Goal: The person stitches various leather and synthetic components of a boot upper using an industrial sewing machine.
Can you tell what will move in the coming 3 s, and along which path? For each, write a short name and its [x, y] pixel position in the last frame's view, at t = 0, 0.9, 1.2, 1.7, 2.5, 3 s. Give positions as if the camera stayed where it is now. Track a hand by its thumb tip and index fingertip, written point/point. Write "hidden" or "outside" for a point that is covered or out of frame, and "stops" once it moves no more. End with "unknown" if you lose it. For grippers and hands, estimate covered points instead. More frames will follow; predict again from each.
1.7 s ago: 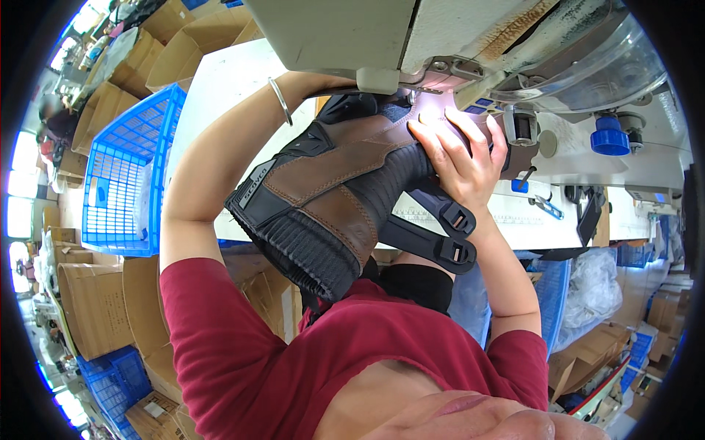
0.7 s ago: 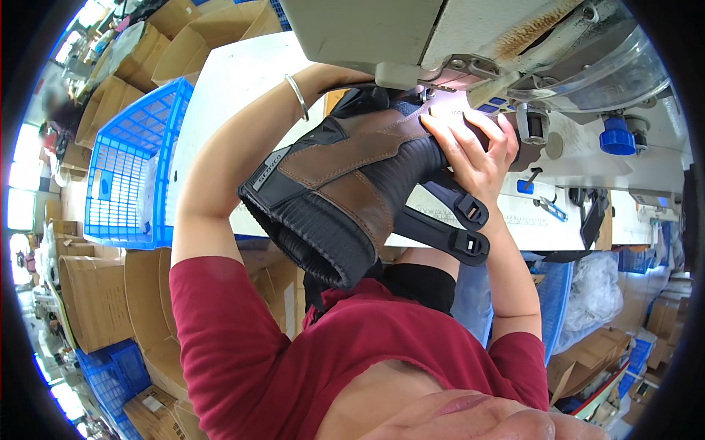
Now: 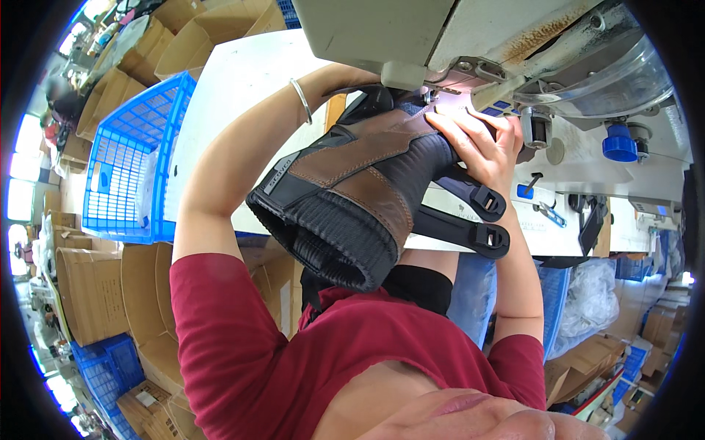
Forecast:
brown and black boot upper: [358, 181] [382, 185] [389, 185] [386, 180] [430, 181] [466, 142]
right hand: [439, 155]/[435, 119] [460, 139]/[438, 107] [466, 133]/[438, 101] [451, 154]/[442, 111] [479, 134]/[487, 110] [524, 177]/[530, 148]

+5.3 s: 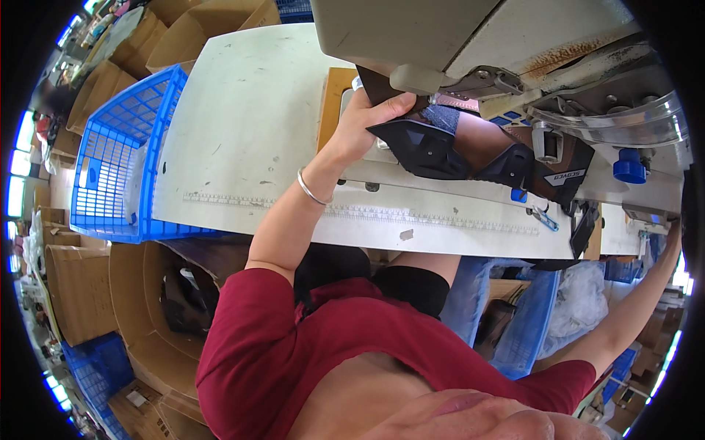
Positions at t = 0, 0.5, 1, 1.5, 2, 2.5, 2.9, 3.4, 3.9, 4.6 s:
brown and black boot upper: [476, 146] [481, 144] [483, 144] [485, 147] [470, 136] [425, 117] [446, 120] [444, 121] [425, 122] [435, 125]
left hand: [406, 97]/[413, 89] [413, 93]/[417, 88] [414, 93]/[417, 87] [417, 89]/[417, 78] [424, 98]/[422, 90] [410, 146]/[436, 116] [425, 130]/[440, 115] [424, 128]/[441, 115] [425, 130]/[440, 118] [424, 122]/[435, 111]
right hand: [684, 212]/[682, 210] [664, 206]/[664, 204] [661, 212]/[658, 206] [543, 181]/[565, 165] [554, 152]/[566, 138] [525, 102]/[544, 92] [651, 219]/[654, 217] [480, 96]/[483, 81] [468, 140]/[471, 117] [502, 133]/[491, 132]

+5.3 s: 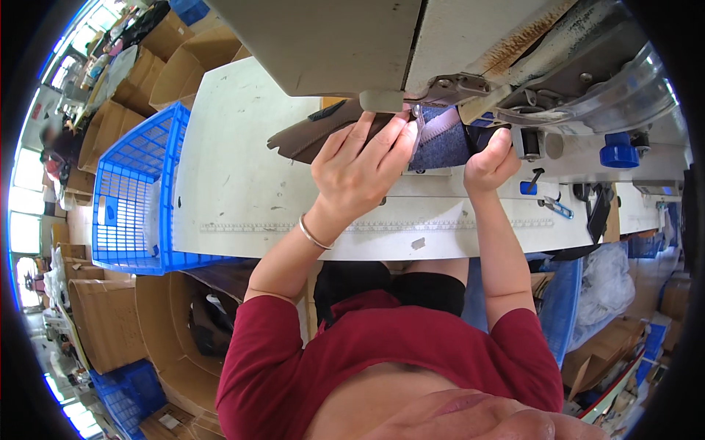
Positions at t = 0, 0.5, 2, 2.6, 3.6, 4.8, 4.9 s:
brown and black boot upper: [419, 137] [420, 136] [309, 93] [161, 161] hidden hidden hidden
brown and black boot upper: [524, 317] [524, 317] [524, 317] [524, 317] [524, 317] [547, 349] [552, 351]
left hand: [403, 141]/[409, 128] [400, 139]/[405, 134] [340, 105]/[331, 98] [218, 209]/[204, 198] [231, 218]/[204, 211] [377, 237]/[382, 220] [384, 240]/[391, 225]
right hand: [499, 131]/[487, 151] [498, 130]/[488, 150] [441, 85]/[446, 75] [517, 196]/[512, 184] [595, 202]/[609, 209] [549, 361]/[555, 360] [553, 368]/[560, 367]

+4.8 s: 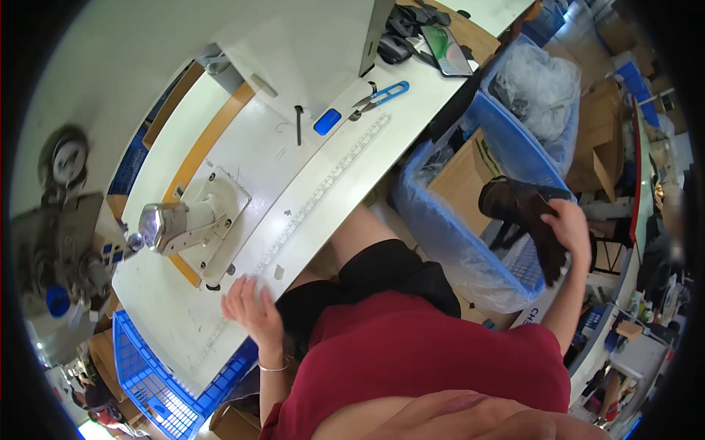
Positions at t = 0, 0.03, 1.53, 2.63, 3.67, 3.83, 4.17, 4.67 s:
brown and black boot upper: [529, 214] [530, 218] [294, 288] [315, 263] [318, 272] [315, 266] [286, 260] [272, 254]
left hand: [261, 289]/[248, 278] [266, 288]/[255, 276] [227, 276]/[236, 282] [218, 263]/[221, 269] [245, 251]/[249, 249] [234, 248]/[239, 252] [186, 237]/[197, 244] [153, 224]/[161, 211]
right hand: [547, 218]/[554, 210] [554, 226]/[562, 217] [232, 312]/[228, 302] [268, 196]/[256, 184] [251, 235]/[249, 223] [255, 222]/[260, 208] [194, 228]/[209, 202] [198, 154]/[192, 146]

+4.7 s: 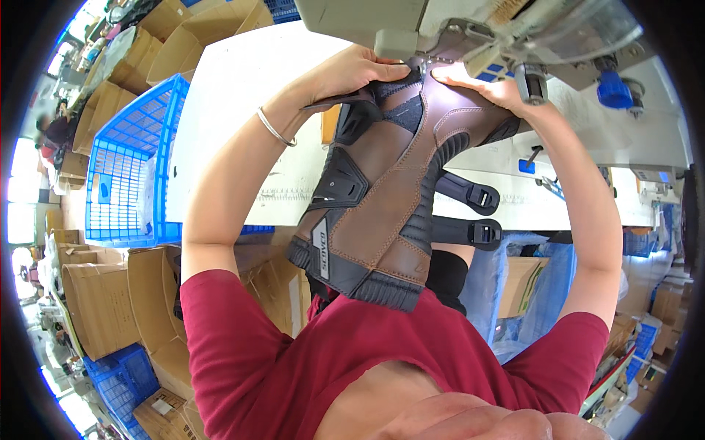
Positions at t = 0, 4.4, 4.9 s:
brown and black boot upper: [380, 187] [365, 161] [367, 161]
right hand: [461, 82]/[454, 69] [421, 126]/[414, 103] [430, 125]/[416, 95]

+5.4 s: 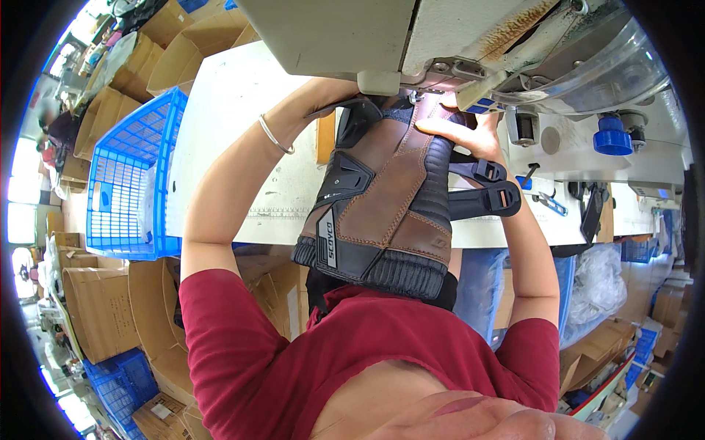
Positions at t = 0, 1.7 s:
brown and black boot upper: [388, 192] [458, 179]
left hand: [392, 86]/[395, 79] [381, 78]/[389, 93]
right hand: [433, 151]/[428, 123] [563, 187]/[569, 161]

